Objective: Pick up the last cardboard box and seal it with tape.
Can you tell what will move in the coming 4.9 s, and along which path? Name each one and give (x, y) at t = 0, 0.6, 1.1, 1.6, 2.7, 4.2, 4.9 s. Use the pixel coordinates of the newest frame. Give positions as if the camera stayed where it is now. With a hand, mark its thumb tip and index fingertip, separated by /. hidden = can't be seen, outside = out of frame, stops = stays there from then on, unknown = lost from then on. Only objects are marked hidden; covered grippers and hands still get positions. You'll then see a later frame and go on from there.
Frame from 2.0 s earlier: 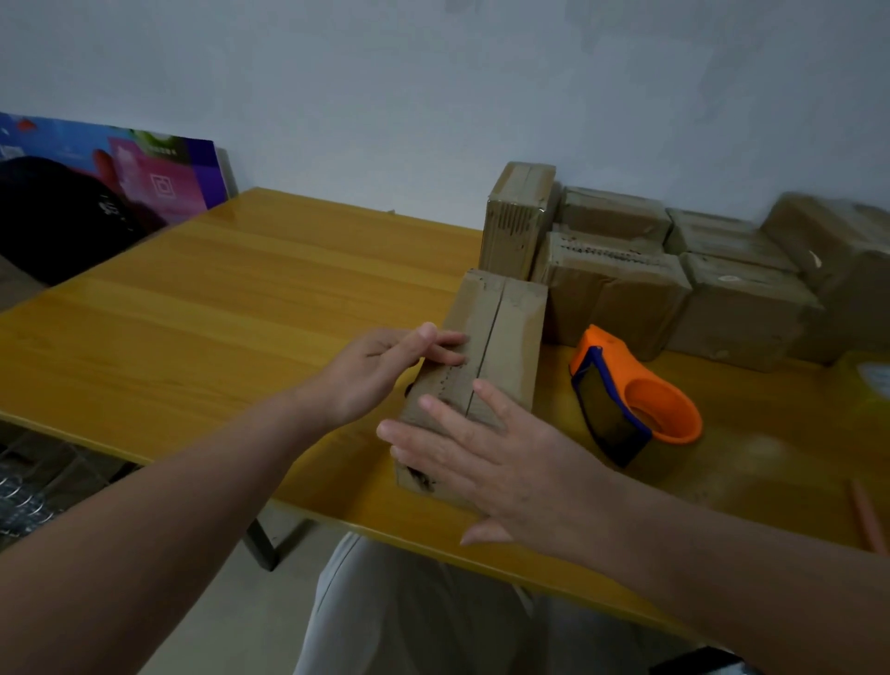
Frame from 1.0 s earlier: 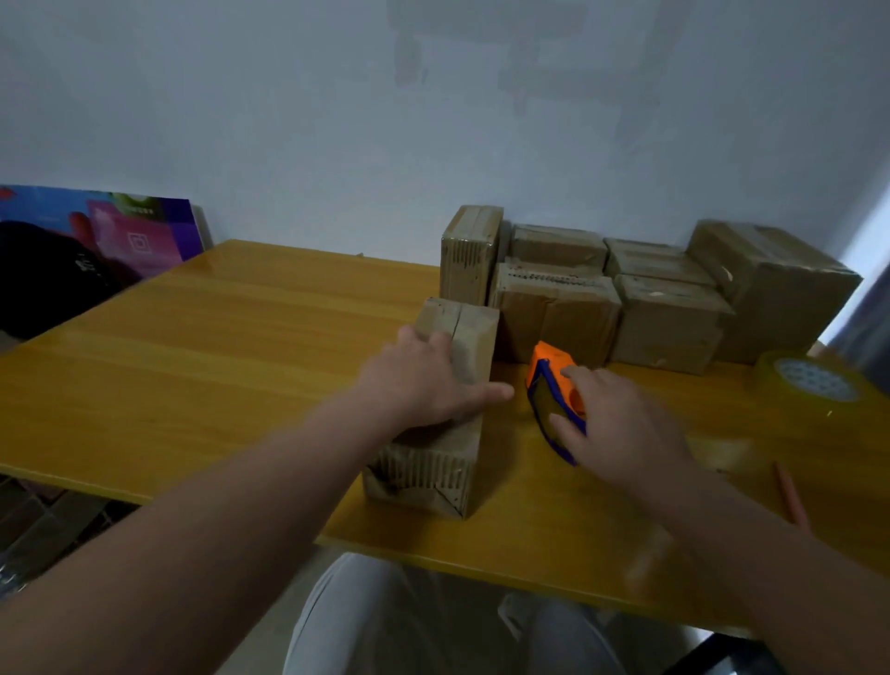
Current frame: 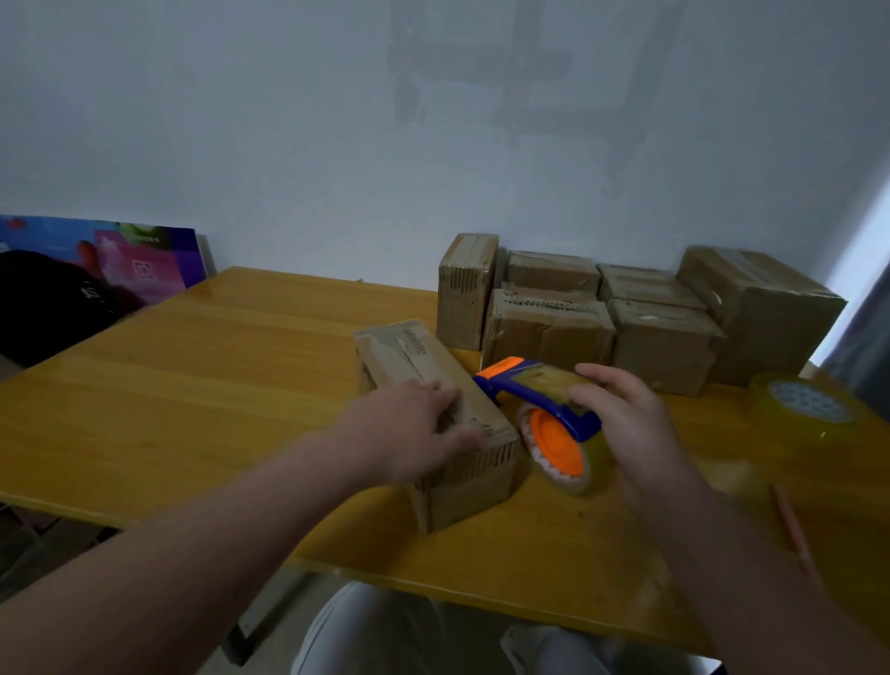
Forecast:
long brown cardboard box: (437, 420) (425, 382) (409, 383) (409, 383) (409, 383) (427, 375) (422, 378)
orange and blue tape dispenser: (548, 418) (537, 394) (491, 390) (479, 391) (488, 417) (521, 430) (518, 449)
left hand: (483, 428)/(463, 385) (391, 389)/(419, 338) (407, 367)/(408, 369) (386, 351)/(377, 366) (340, 383)/(337, 405) (378, 441)/(422, 371) (378, 429)/(422, 370)
right hand: (567, 383)/(571, 360) (564, 358)/(550, 363) (493, 420)/(509, 348) (498, 417)/(467, 332) (509, 450)/(473, 374) (537, 457)/(504, 381) (521, 441)/(484, 394)

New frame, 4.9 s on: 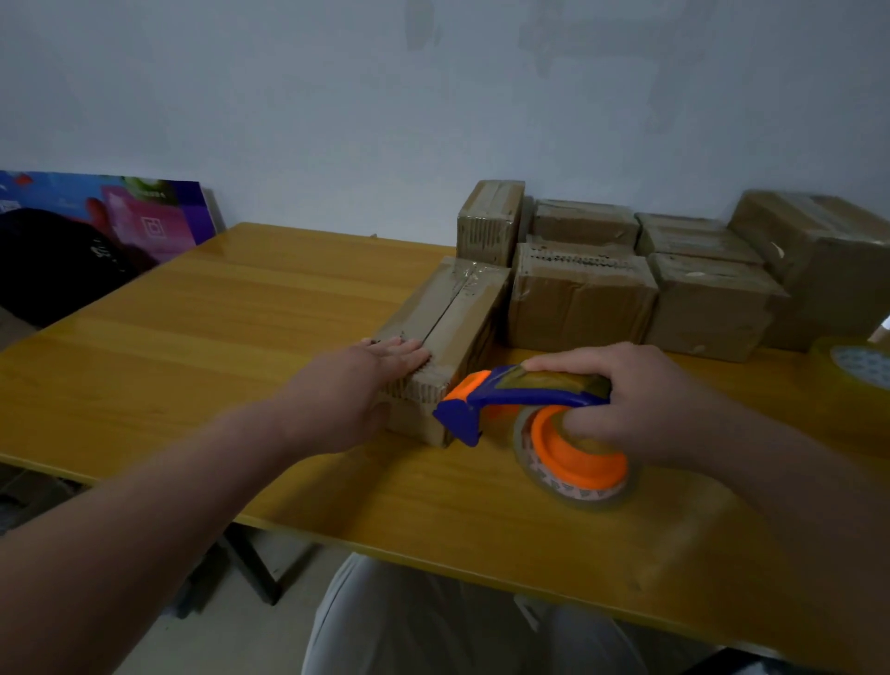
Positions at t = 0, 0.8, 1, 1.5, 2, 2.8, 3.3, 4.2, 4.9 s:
long brown cardboard box: (438, 345) (437, 345) (434, 343) (400, 287) (411, 285) (415, 273) (411, 274) (378, 272) (383, 340)
orange and blue tape dispenser: (545, 425) (585, 388) (573, 409) (580, 408) stops
left hand: (391, 399)/(438, 335) (399, 387)/(426, 347) (399, 353)/(417, 344) (417, 147)/(435, 157) (395, 168)/(365, 171) (404, 162)/(383, 130) (401, 158)/(411, 128) (379, 186)/(405, 209) (355, 330)/(393, 347)
right hand: (550, 417)/(508, 364) (567, 389)/(579, 327) (579, 422)/(554, 357) (410, 356)/(492, 143) (404, 249)/(503, 130) (426, 147)/(429, 148) (441, 141)/(433, 163) (370, 305)/(369, 147) (419, 487)/(363, 397)

